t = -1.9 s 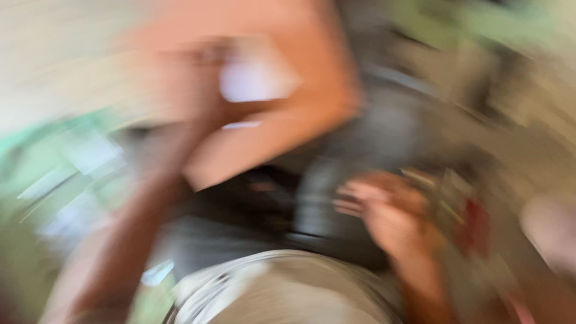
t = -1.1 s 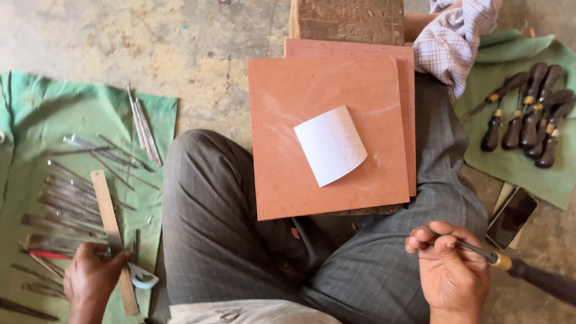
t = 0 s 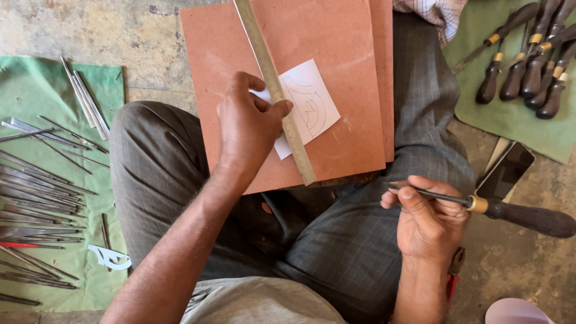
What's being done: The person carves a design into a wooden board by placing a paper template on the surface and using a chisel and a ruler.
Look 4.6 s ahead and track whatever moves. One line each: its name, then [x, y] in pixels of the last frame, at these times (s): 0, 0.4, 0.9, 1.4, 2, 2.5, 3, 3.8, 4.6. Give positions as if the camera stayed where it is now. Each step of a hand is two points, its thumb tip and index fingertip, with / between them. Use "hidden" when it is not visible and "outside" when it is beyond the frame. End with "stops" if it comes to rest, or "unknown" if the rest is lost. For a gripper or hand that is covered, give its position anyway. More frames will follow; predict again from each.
steel ruler: [273, 86] [269, 92] [258, 76] [256, 77] stops
white paper template: [300, 106] [300, 121] stops
chisel with dark wooden handle: [480, 205] [426, 152] [373, 122] [369, 120] [358, 118] [359, 129] [360, 129] [362, 126] [367, 122]
left hand: [288, 105]/[264, 90] [304, 160]/[277, 90] [305, 158]/[274, 87] [305, 159]/[274, 88] [304, 157]/[273, 86] [304, 156]/[268, 81] stops
right hand: [409, 193]/[415, 184] [362, 154]/[355, 148] [329, 137]/[325, 138] [326, 137]/[323, 139] [319, 133]/[316, 136] [319, 141]/[318, 141] [320, 142]/[317, 144] [321, 140]/[318, 143] [325, 138]/[321, 139]

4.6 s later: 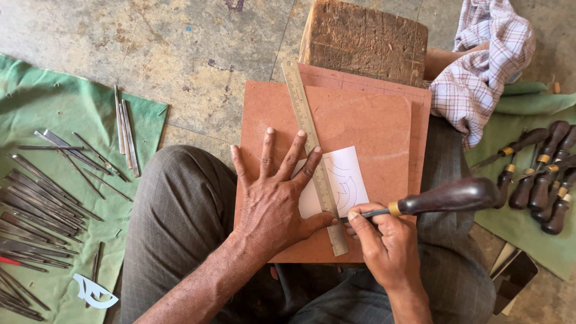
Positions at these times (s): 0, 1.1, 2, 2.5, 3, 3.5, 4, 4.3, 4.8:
steel ruler: [314, 158] [314, 158] [313, 154] [296, 155] [143, 151] [151, 162] stops
white paper template: [329, 185] [327, 191] [330, 187] [348, 203] [348, 203] [353, 211] [366, 243] [375, 257] [363, 272]
chisel with dark wooden handle: [397, 208] [379, 128] [404, 220] [426, 293] [405, 279] [396, 294] outside outside outside
left hand: [336, 225]/[317, 152] [333, 226]/[317, 154] [332, 229]/[320, 155] [312, 185]/[274, 128] [161, 180]/[143, 159] [330, 234]/[335, 173] [360, 270]/[377, 236] [374, 282]/[382, 254] [357, 312]/[373, 309]
right hand: [356, 214]/[350, 213] [336, 142]/[334, 145] [360, 224]/[357, 220] [400, 245]/[401, 249] [374, 241]/[400, 250] [366, 250]/[388, 262] [392, 285]/[413, 301] [405, 294]/[423, 320] [404, 313]/outside

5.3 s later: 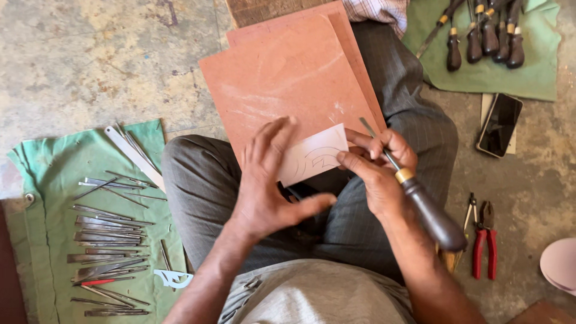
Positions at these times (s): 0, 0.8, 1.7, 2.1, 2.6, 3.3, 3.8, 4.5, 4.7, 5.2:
white paper template: [311, 155] [295, 148] [298, 127] stops
chisel with dark wooden handle: [406, 177] [458, 154] [368, 86] [353, 77] [341, 67] [336, 67] [343, 75] [354, 72] [351, 71] [348, 69]
left hand: [322, 191]/[295, 127] [294, 154]/[289, 135] [304, 143]/[300, 112] stops
right hand: [346, 155]/[371, 155] [409, 132]/[401, 127] [323, 106]/[320, 111] [314, 104]/[312, 108] [310, 100]/[312, 105] [309, 101]/[310, 106] [312, 108]/[314, 112] [314, 101]/[314, 105] stops

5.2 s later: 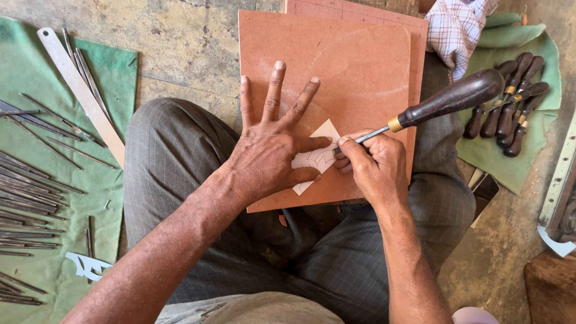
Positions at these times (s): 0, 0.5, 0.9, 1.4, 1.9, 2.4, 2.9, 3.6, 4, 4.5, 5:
white paper template: [315, 157] [314, 157] [316, 158] [315, 158] [320, 154] [322, 158] [318, 163] [337, 147] stops
chisel with dark wooden handle: [397, 123] [386, 122] [389, 129] [388, 131] [452, 198] [460, 201] [442, 187] [437, 170] [432, 139] [428, 123] [427, 119]
left hand: [318, 180]/[324, 143] [315, 180]/[323, 145] [316, 181]/[323, 145] [316, 180]/[324, 146] [310, 179]/[332, 147] [314, 185]/[333, 149] [320, 205]/[319, 141] [352, 192]/[324, 128] [341, 174]/[326, 134] stops
right hand: [344, 138]/[340, 140] [340, 141]/[336, 142] [342, 147]/[339, 147] [342, 150]/[338, 150] [386, 190]/[384, 184] [402, 188]/[396, 181] [385, 171]/[378, 163] [380, 154]/[374, 148] [375, 132]/[368, 135] [372, 125]/[365, 129] [372, 126]/[364, 130]

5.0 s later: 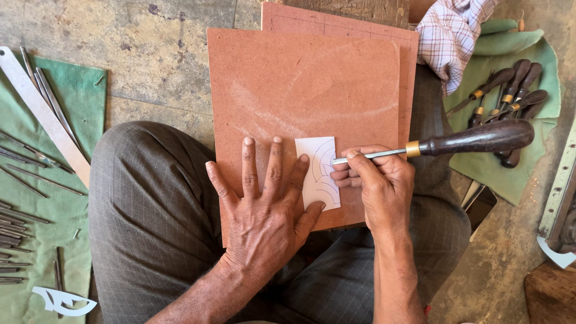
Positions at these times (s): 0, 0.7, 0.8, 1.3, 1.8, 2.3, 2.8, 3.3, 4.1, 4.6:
chisel with dark wooden handle: [415, 148] [406, 135] [405, 134] [403, 135] [399, 136] [409, 147] [411, 157] [409, 152] [405, 150] [403, 147]
right hand: [354, 151]/[345, 154] [348, 149]/[341, 152] [348, 150]/[341, 153] [348, 152]/[341, 156] [346, 155]/[341, 159] [351, 159]/[343, 161] [349, 152]/[342, 153] [347, 151]/[341, 152] [343, 153]/[336, 152] [342, 153]/[333, 156]

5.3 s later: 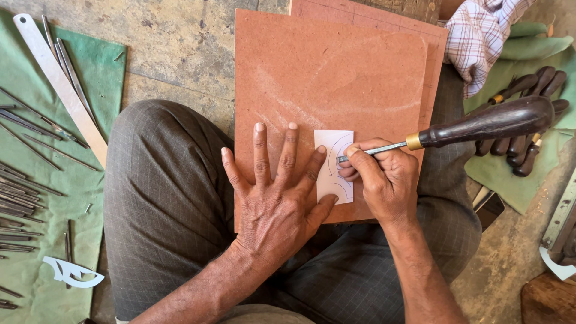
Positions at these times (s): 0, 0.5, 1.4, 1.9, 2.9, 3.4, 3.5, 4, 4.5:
chisel with dark wooden handle: [416, 141] [408, 141] [407, 139] [450, 214] [406, 187] [411, 176] [406, 173] [392, 151] [388, 155]
left hand: [335, 201]/[319, 152] [334, 200]/[320, 152] [332, 197]/[318, 149] [327, 212]/[319, 155] [324, 214]/[326, 143] [324, 210]/[327, 137] stops
right hand: [354, 150]/[347, 151] [353, 153]/[344, 157] [354, 158]/[348, 157] [388, 189]/[380, 181] [350, 179]/[342, 174] [350, 169]/[342, 168] [347, 168]/[340, 167] [341, 163]/[336, 162] [337, 166]/[334, 165]

